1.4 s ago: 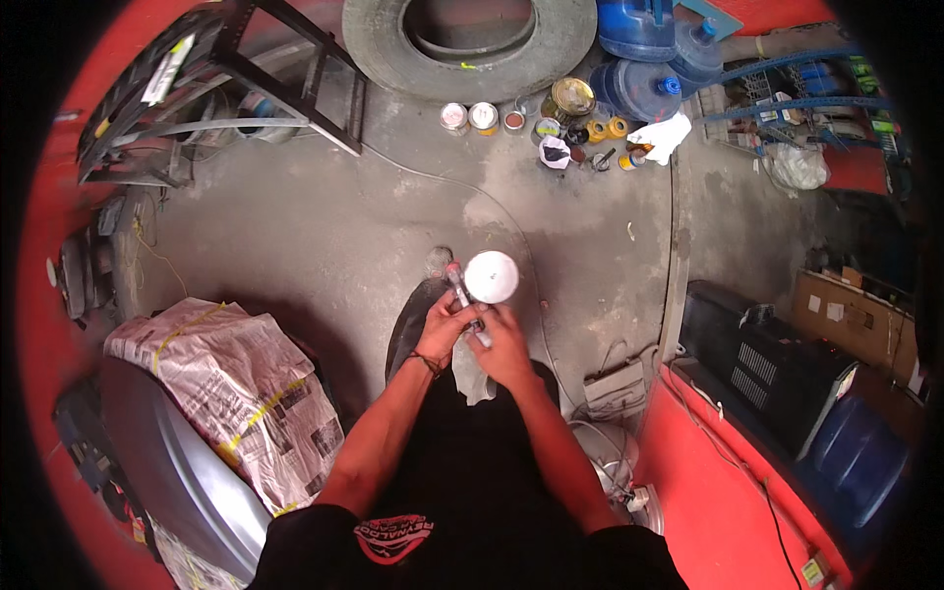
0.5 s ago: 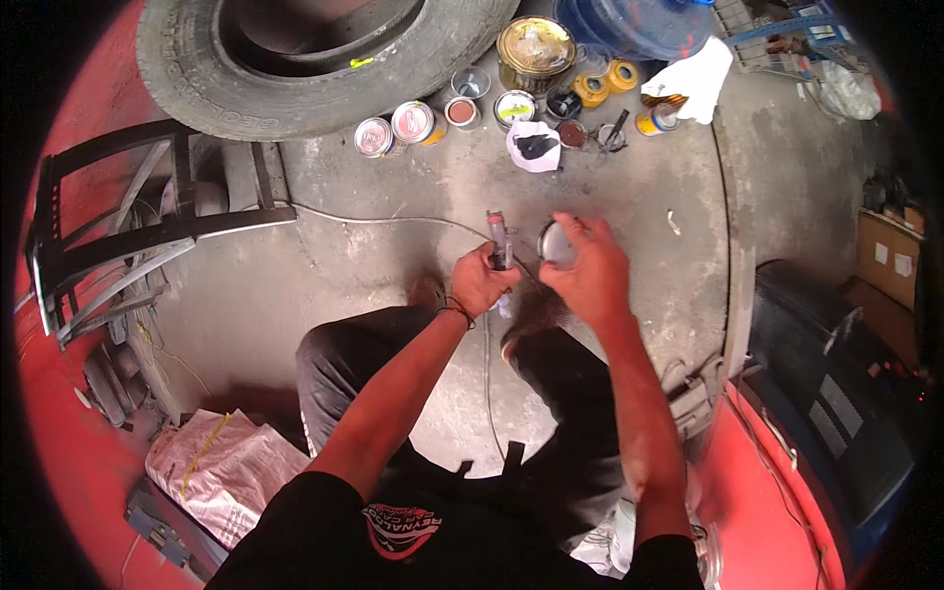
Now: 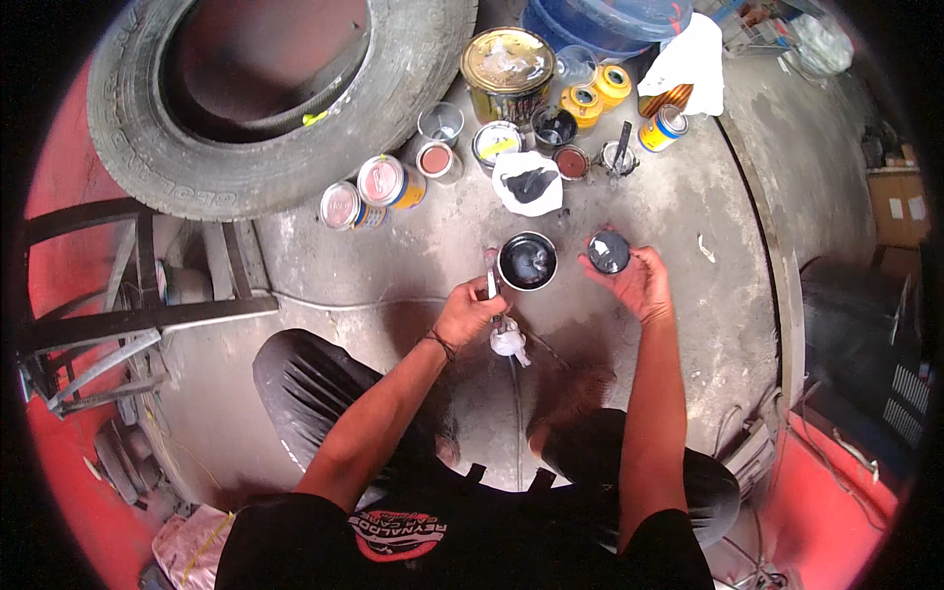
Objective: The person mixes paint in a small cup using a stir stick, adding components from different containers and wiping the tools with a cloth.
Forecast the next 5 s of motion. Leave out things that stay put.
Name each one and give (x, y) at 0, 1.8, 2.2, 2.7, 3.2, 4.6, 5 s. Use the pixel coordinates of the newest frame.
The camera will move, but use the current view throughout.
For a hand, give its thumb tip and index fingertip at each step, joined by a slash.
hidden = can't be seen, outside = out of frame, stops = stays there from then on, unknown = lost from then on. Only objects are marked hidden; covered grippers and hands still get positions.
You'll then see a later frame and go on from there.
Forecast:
spray gun with metal paint cup: (499, 283) (438, 241) (433, 238) (423, 254) (417, 249) (418, 224) (420, 224)
round spray gun cup lid: (608, 252) (561, 252) stops
clear plastic cup: (441, 124) (441, 124) (441, 124) (437, 135) (424, 115) (375, 111) (384, 120)
left hand: (505, 301)/(509, 290) (442, 243)/(445, 247) (438, 247)/(444, 250) (437, 263)/(438, 266) (430, 259)/(431, 263) (429, 224)/(432, 235) (432, 224)/(433, 237)
right hand: (632, 250)/(603, 229) (650, 237)/(644, 206) (518, 151)/(516, 145) (446, 115)/(450, 116) (450, 98)/(457, 88) (424, 115)/(431, 110) (432, 125)/(440, 119)

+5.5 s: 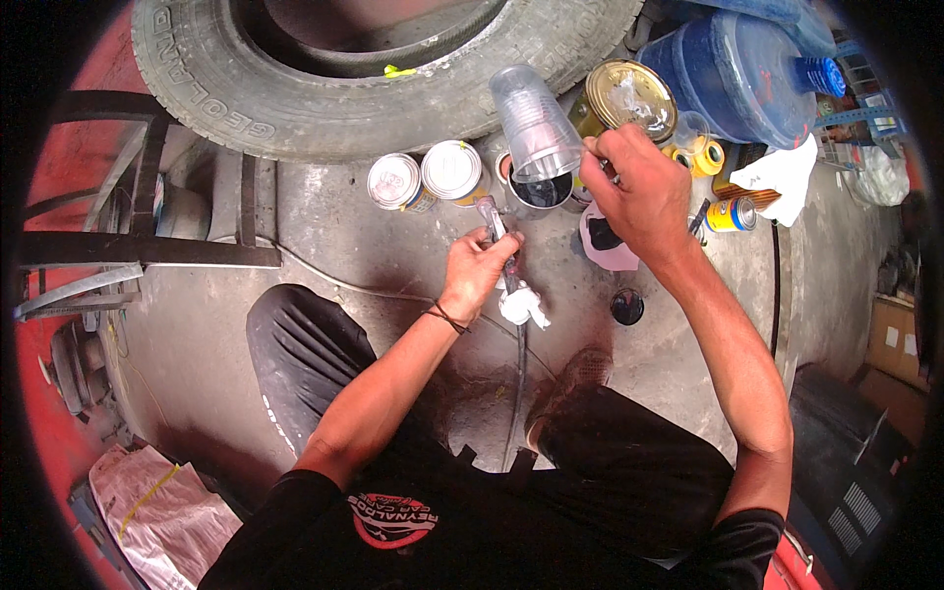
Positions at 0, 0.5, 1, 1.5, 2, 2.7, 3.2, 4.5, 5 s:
spray gun with metal paint cup: (503, 230) (506, 231) (505, 231) (502, 231) (499, 231) (493, 234) (481, 234) (519, 250) (516, 251)
clear plastic cup: (535, 124) (540, 126) (539, 127) (540, 127) (533, 136) (559, 123) (529, 137) stops
left hand: (517, 235)/(513, 248) (521, 237)/(516, 249) (521, 239)/(515, 249) (518, 238)/(512, 249) (514, 238)/(509, 250) (505, 242)/(504, 249) (493, 236)/(495, 246) (522, 252)/(519, 259) (523, 248)/(510, 261)
right hand: (590, 156)/(601, 153) (594, 159)/(605, 156) (592, 161)/(604, 160) (592, 162)/(606, 163) (584, 170)/(596, 167) (585, 132)/(598, 131) (557, 137)/(570, 140) (680, 279)/(673, 285) (666, 253)/(661, 259)

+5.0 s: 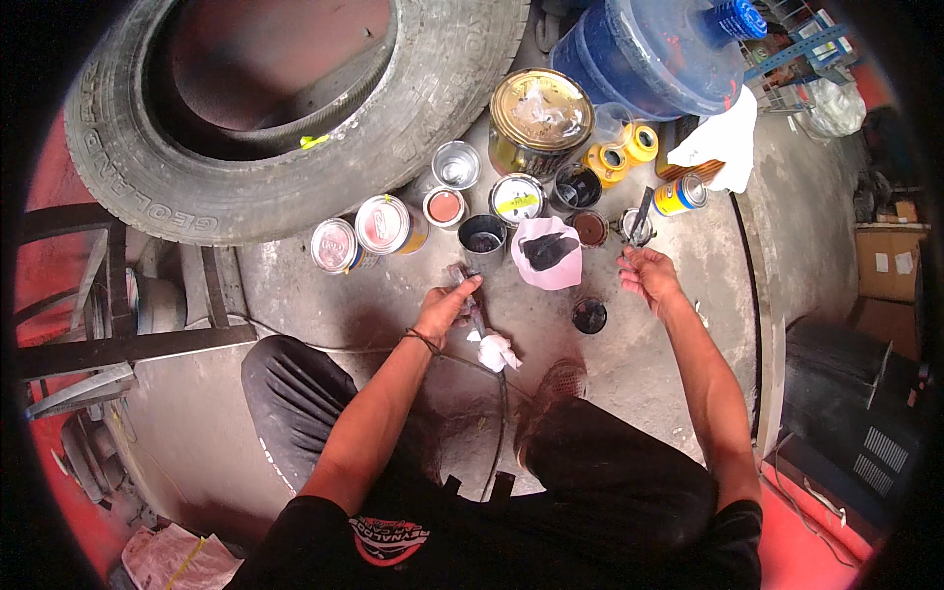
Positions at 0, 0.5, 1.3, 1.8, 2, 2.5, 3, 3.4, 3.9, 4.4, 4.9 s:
spray gun with metal paint cup: (472, 282) (468, 286) (455, 296) stops
flat metal stir stick: (642, 215) (655, 224) (701, 267) (699, 282) (692, 281) (690, 285) (706, 297) (700, 290) (724, 257) (686, 235) (670, 236)
small paint-stained can lid: (636, 224) (636, 224) (635, 231) (635, 235) (638, 231) (656, 214) (617, 294) stops
small can of black paint: (633, 232) (633, 232) (633, 232) (633, 232) (633, 232) (633, 232) (633, 232) (626, 242) (659, 297) (633, 286) (632, 249)
left hand: (477, 278)/(471, 292) (465, 285)/(458, 297) (619, 249)/(641, 227) (612, 242)/(628, 233) (616, 240)/(626, 235) (643, 204)/(640, 210) (604, 288)/(594, 277) (621, 265)/(590, 224) (648, 320)/(636, 272) (629, 306)/(613, 262) (625, 273)/(603, 232)
right hand: (624, 248)/(622, 254) (629, 257)/(627, 260) (662, 292)/(657, 295) (657, 309)/(653, 311) (651, 308)/(647, 309) (650, 311)/(646, 311) (669, 326)/(666, 327) (672, 327)/(668, 325) (703, 293)/(697, 289) (673, 277)/(665, 274) (665, 278)/(659, 277)

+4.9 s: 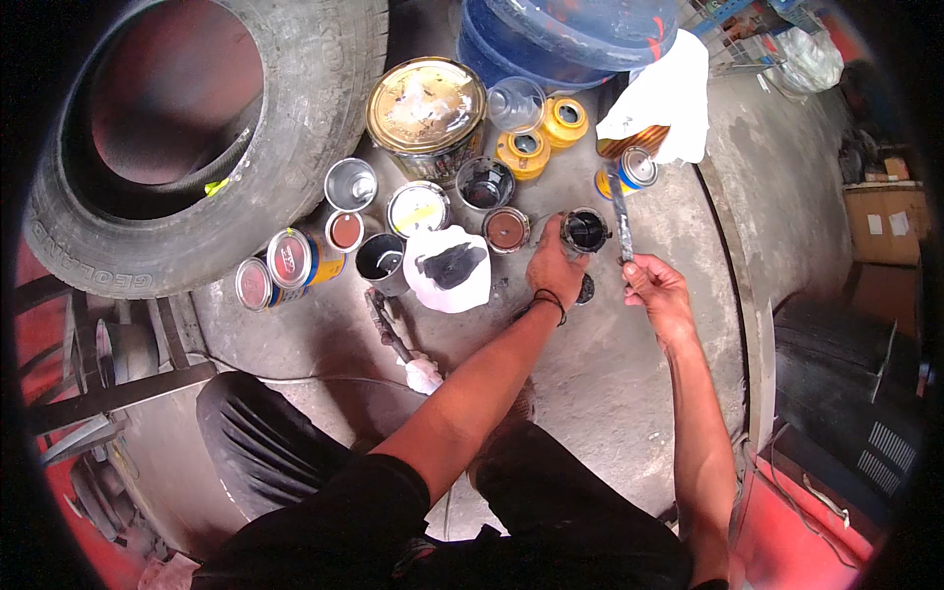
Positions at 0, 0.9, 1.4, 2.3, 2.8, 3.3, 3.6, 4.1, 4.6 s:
spray gun with metal paint cup: (383, 310) (383, 310) (383, 310) (391, 313) (376, 317) (324, 347) (328, 343) (332, 344) (350, 341)
flat metal stir stick: (619, 214) (641, 194) (656, 172) (646, 164) stops
white paint-stained straining cloth: (447, 268) (447, 268) (447, 268) (469, 247) (539, 181) (506, 168) (488, 183) stops
plastic mixing cup with black paint: hidden hidden hidden (439, 276) (439, 276) (439, 276) (439, 276) (443, 274) (452, 294)
left hand: (585, 260)/(555, 216) (584, 250)/(552, 211) (545, 381)/(528, 348) (397, 300)/(404, 307) (386, 310)/(395, 313) (339, 350)/(354, 338) (347, 349)/(359, 336) (351, 352)/(358, 345) (374, 360)/(372, 334)
right hand: (626, 263)/(621, 262) (656, 220)/(651, 221) (678, 182)/(670, 185) (496, 249)/(491, 254) (567, 196)/(558, 201) (531, 180)/(524, 194) (516, 275)/(528, 276) (449, 295)/(493, 234) (467, 305)/(490, 250)

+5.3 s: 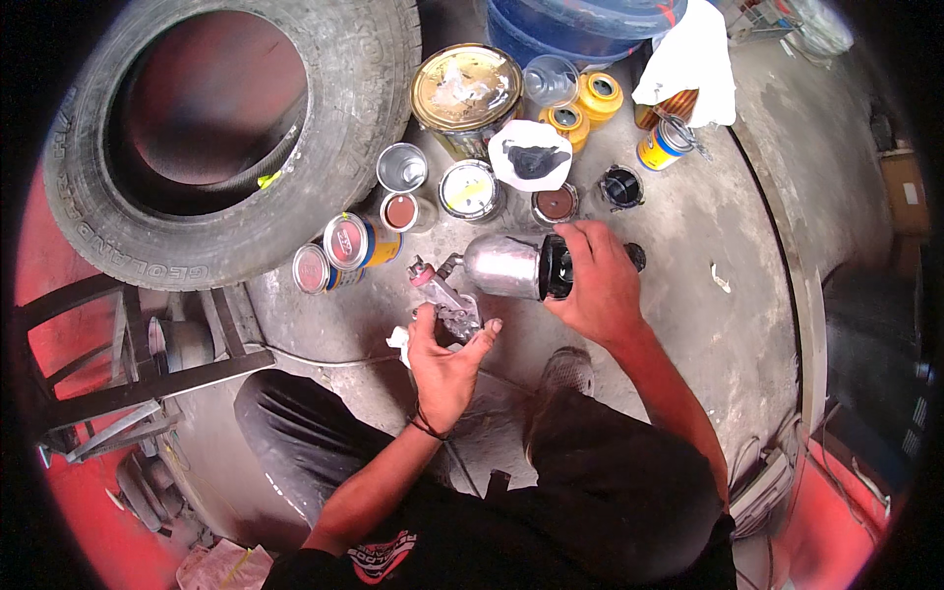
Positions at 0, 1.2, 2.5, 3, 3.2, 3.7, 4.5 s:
spray gun with metal paint cup: (457, 286) (448, 273) (411, 319) (418, 303) (423, 298) (412, 343) (412, 343)
small can of black paint: (618, 187) (618, 187) (618, 187) (618, 187) (618, 187) (618, 187) (609, 279)
plastic mixing cup with black paint: (559, 267) (537, 265) (504, 257) (495, 242) stops
left hand: (488, 322)/(458, 313) (479, 322)/(443, 304) (439, 317)/(444, 315) (441, 296)/(455, 304) (438, 292)/(449, 310) (429, 331)/(416, 325) (591, 316)/(592, 241)
right hand: (551, 290)/(561, 228) (529, 286)/(543, 225) (504, 275)/(522, 220) (496, 262)/(516, 204) (498, 270)/(524, 207) (604, 231)/(649, 199) (613, 299)/(654, 223)

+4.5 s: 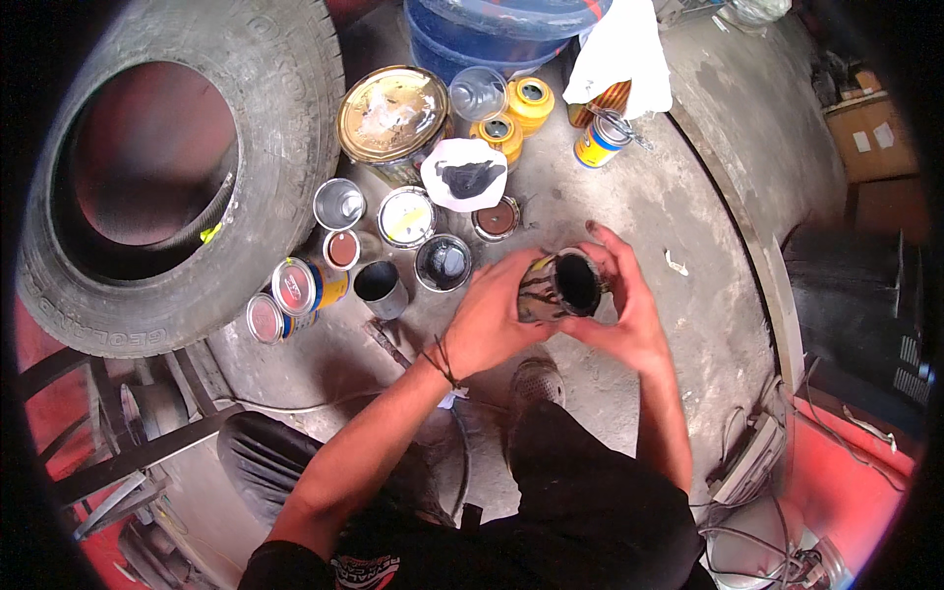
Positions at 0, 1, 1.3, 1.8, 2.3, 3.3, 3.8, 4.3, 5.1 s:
flat metal stir stick: (619, 127) (646, 137) (590, 265) (377, 326) (417, 314) (409, 282) (417, 230) (444, 241) (444, 278)
small can of black paint: (561, 286) (413, 344) (401, 307) (424, 268) (411, 270) (405, 246) (389, 234) (417, 236) (431, 251)
left hand: (547, 328)/(537, 253) (419, 373)/(384, 315) (404, 335)/(364, 280) (401, 303)/(367, 241) (386, 312)/(360, 253) (388, 287)/(354, 234) (382, 281)/(334, 232) (409, 286)/(359, 230) (408, 293)/(392, 240)
right hand: (567, 308)/(598, 225) (685, 169)/(676, 166) (684, 272)/(675, 263) (436, 335)/(416, 323) (430, 312)/(423, 299) (447, 280)/(450, 274) (496, 214)/(491, 215) (528, 227)/(524, 223) (486, 271)/(485, 275)

